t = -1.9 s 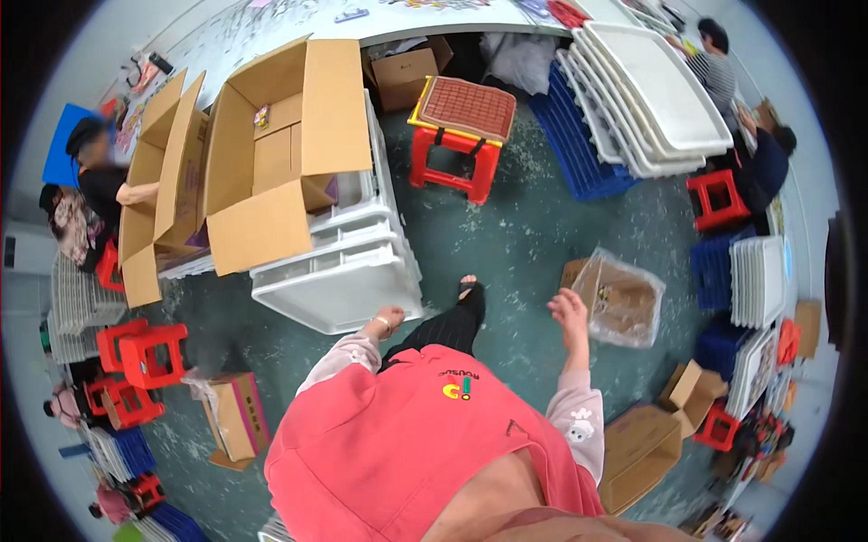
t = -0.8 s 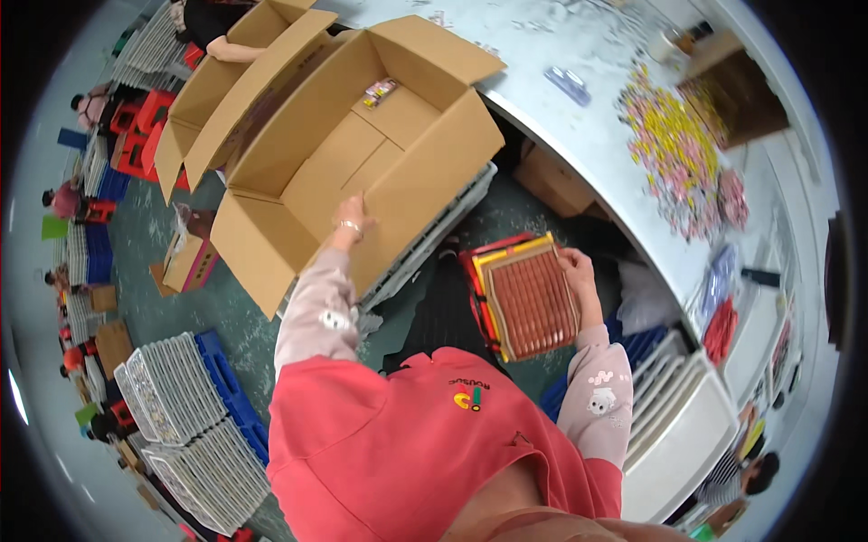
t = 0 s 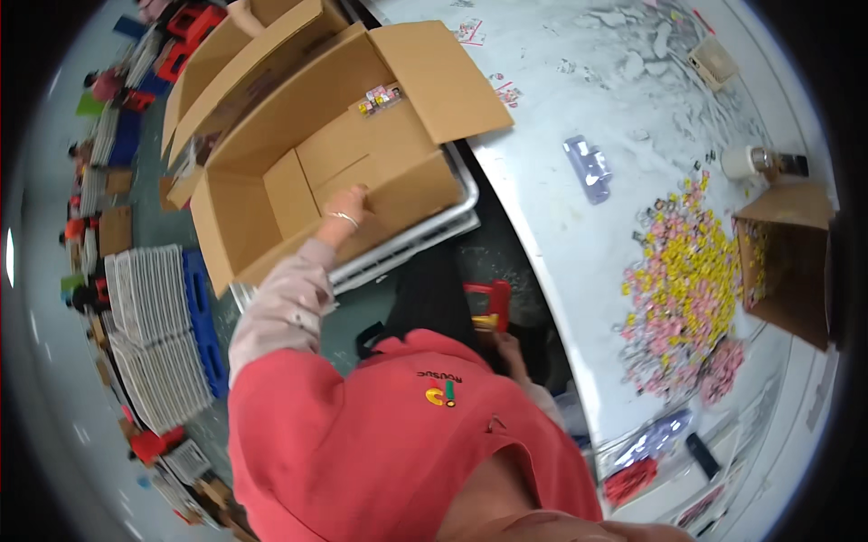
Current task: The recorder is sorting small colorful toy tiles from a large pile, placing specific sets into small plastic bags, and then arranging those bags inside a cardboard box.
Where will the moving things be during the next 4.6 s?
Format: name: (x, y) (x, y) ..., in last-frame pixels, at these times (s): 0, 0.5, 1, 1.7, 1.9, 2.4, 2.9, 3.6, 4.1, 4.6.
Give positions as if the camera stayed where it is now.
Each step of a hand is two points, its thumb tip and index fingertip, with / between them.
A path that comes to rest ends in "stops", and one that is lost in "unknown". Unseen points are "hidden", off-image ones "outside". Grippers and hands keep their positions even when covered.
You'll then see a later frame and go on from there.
large open cardboard box: (339, 163) (320, 161) (342, 168) (347, 185) stops
clear pack of colorful tiles: (381, 99) (381, 99) (381, 99) (381, 99) (381, 99) (381, 99) (373, 105) (410, 155) (407, 158) (379, 155)
left hand: (364, 215)/(363, 198) (337, 233)/(327, 214) (362, 226)/(358, 207) (364, 114)/(376, 118) (373, 112)/(385, 116) (359, 124)/(367, 131) (373, 101)/(366, 107) (420, 156)/(418, 146) (420, 159)/(411, 136) (391, 151)/(390, 139)
right hand: (497, 329)/(497, 334) (489, 315)/(483, 320) (518, 298)/(513, 304) (491, 151)/(495, 126) (426, 116)/(427, 84) (437, 126)/(422, 94) stops

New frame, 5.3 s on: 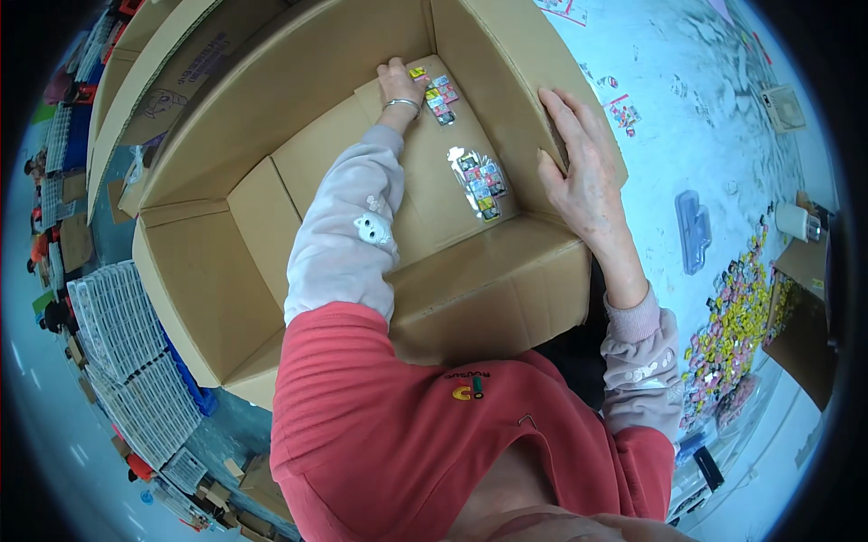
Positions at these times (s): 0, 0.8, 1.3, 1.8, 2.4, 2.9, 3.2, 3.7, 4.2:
clear pack of colorful tiles: (480, 183) (483, 183) (480, 182) (423, 136) (398, 109) (398, 103) stops
clear pack of colorful tiles: hidden hidden hidden (487, 192) (487, 192) (487, 192) (487, 192) (481, 171) hidden
left hand: (424, 76)/(401, 67) (477, 176)/(463, 181) (476, 170)/(465, 179) (413, 121)/(407, 134) (389, 99)/(369, 102) unknown
right hand: (554, 151)/(546, 91) (552, 147)/(547, 88) (552, 145)/(547, 88) (551, 144)/(545, 87) (548, 147)/(543, 89) (545, 147)/(541, 88) (549, 146)/(549, 90) (530, 137)/(551, 88) (683, 361)/(707, 371)

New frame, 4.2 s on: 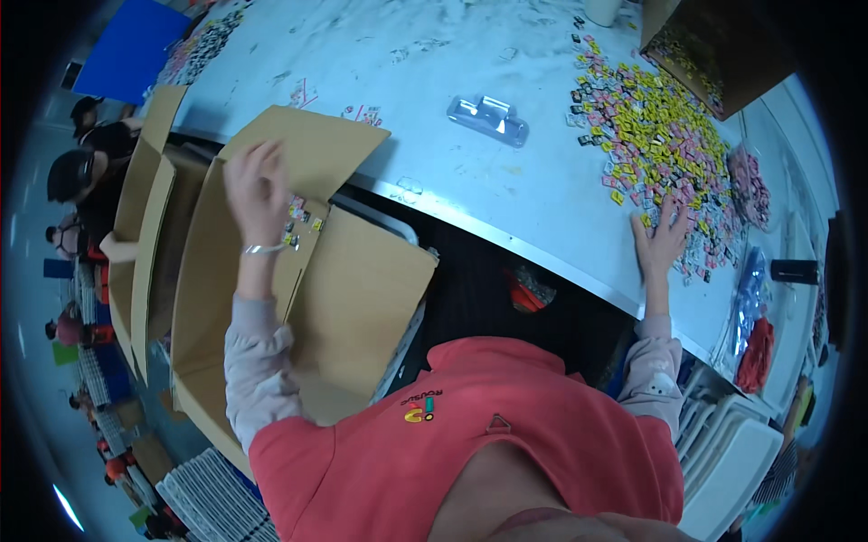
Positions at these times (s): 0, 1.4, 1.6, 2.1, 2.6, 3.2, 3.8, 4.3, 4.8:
stack of bluish clear plastic packs: (488, 119) (487, 140) (506, 157) (438, 106) (464, 105) stops
single transparent plastic pack: hidden hidden hidden (546, 190) (562, 211) (507, 188) stops
left hand: (286, 162)/(285, 145) (488, 112)/(461, 103) (495, 116)/(498, 109) (413, 85)/(401, 90) (560, 226)/(563, 196) (578, 147)/(587, 137) (597, 183)/(608, 178) (592, 220)/(602, 211) (600, 236)/(613, 197)
right hand: (641, 211)/(670, 192) (502, 139)/(509, 143) (516, 148)/(521, 155) (577, 208)/(583, 184) (631, 222)/(636, 205) (622, 194)/(624, 181) (696, 199)/(714, 199) (651, 173)/(656, 160) (653, 150)/(672, 139)

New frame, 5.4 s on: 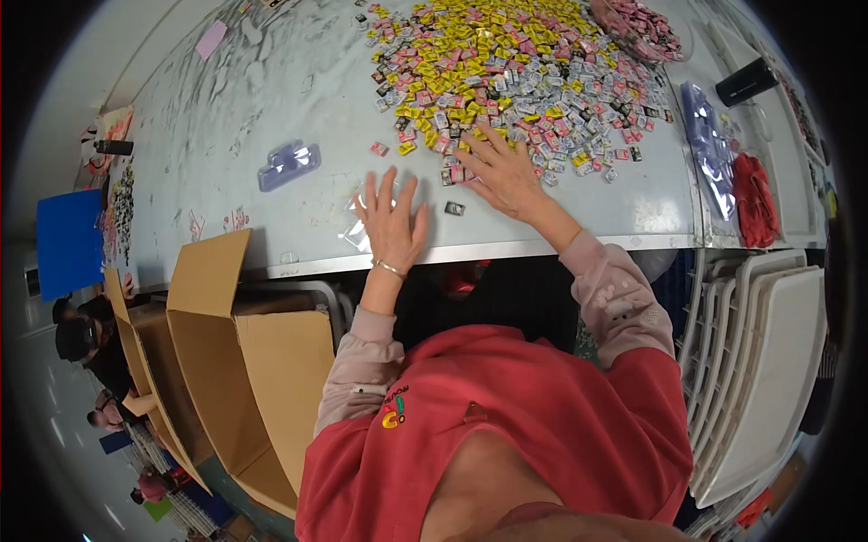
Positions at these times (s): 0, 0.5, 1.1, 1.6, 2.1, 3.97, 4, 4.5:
single transparent plastic pack: (364, 220) (364, 220) (364, 220) (364, 220) (364, 220) (364, 220) (364, 220) (370, 196)
handful of black and pink tiles: hidden hidden (628, 31) (647, 24) (471, 79) (465, 101) (465, 101) hidden
left hand: (425, 209)/(417, 177) (488, 199)/(481, 154) (489, 178)/(480, 137) (492, 177)/(483, 135) (493, 179)/(479, 135) (465, 197)/(473, 166) (460, 195)/(468, 164) (390, 225)/(384, 197)
right hand: (471, 176)/(461, 148) (518, 67)/(518, 48) (605, 36)/(625, 18) (636, 9)/(637, 2) (488, 78)/(481, 49) (486, 98)/(483, 90) (479, 109)/(475, 99) (495, 207)/(491, 193)

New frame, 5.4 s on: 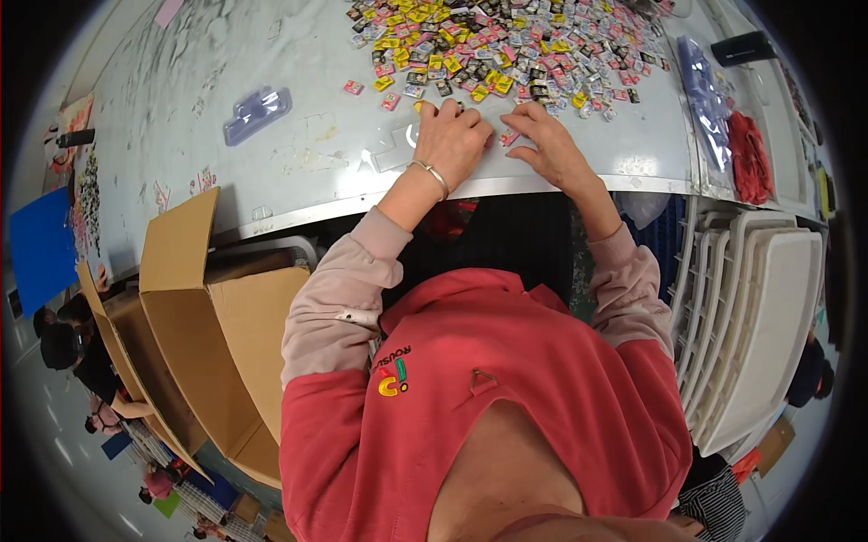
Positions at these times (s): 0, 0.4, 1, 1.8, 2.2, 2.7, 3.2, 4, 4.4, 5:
single transparent plastic pack: (400, 146) (421, 146) (407, 158) (425, 145) (399, 148) (383, 151) (369, 122) (371, 127) (366, 129) (359, 131)
small pink tile: (402, 130) (373, 127) (401, 159) hidden hidden hidden hidden (362, 154) hidden hidden
small pink tile: (509, 137) (520, 125) hidden hidden hidden hidden (489, 121) (500, 125) stops
left hand: (479, 145)/(486, 133) (384, 133)/(380, 123) (385, 155)/(382, 153) (415, 157)/(415, 150) (374, 155)/(376, 136) (379, 174)/(372, 151) (361, 156)/(359, 146) (351, 159)/(368, 149) (384, 143)/(385, 136) (395, 101)/(394, 98)
right hand: (510, 146)/(504, 119) (513, 130)/(513, 126) (403, 150)/(397, 148) (458, 74)/(457, 69) (411, 144)/(408, 135) (394, 148)/(390, 134) (497, 119)/(491, 108) (497, 121)/(496, 120) (512, 108)/(516, 102) (525, 93)/(534, 90)

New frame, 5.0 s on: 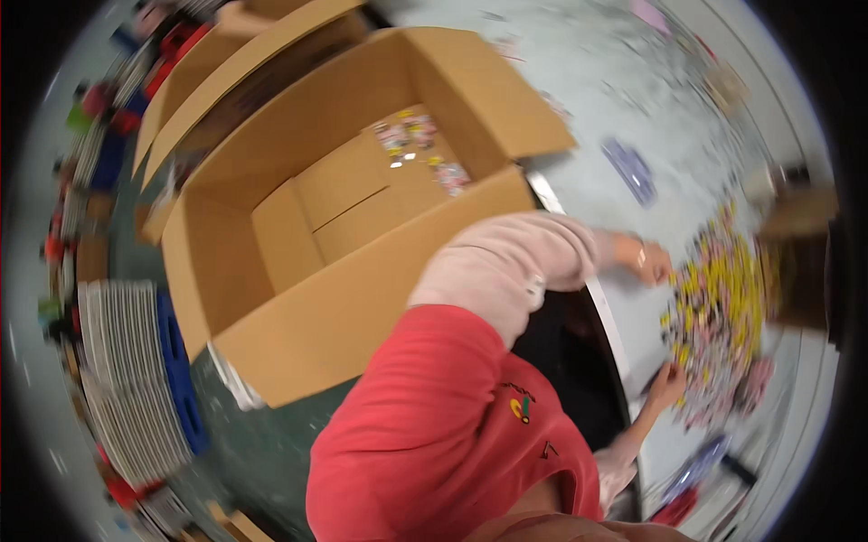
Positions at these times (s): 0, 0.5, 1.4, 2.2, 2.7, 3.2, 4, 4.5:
small gray tile: hidden hidden hidden hidden (669, 371) (642, 385) (644, 376) hidden
left hand: (652, 287)/(653, 284) (646, 335)/(646, 331) (641, 366)/(656, 362) (636, 354)/(650, 355) (627, 357)/(649, 348) (629, 357)/(645, 354) (636, 359)/(653, 347) (626, 298)/(634, 288)
right hand: (666, 362)/(667, 366) (658, 368)/(667, 367) (644, 372)/(653, 375) (639, 373)/(649, 371) (665, 373)/(676, 368) (646, 388)/(653, 380) (640, 386)/(652, 380) (653, 308)/(657, 303)

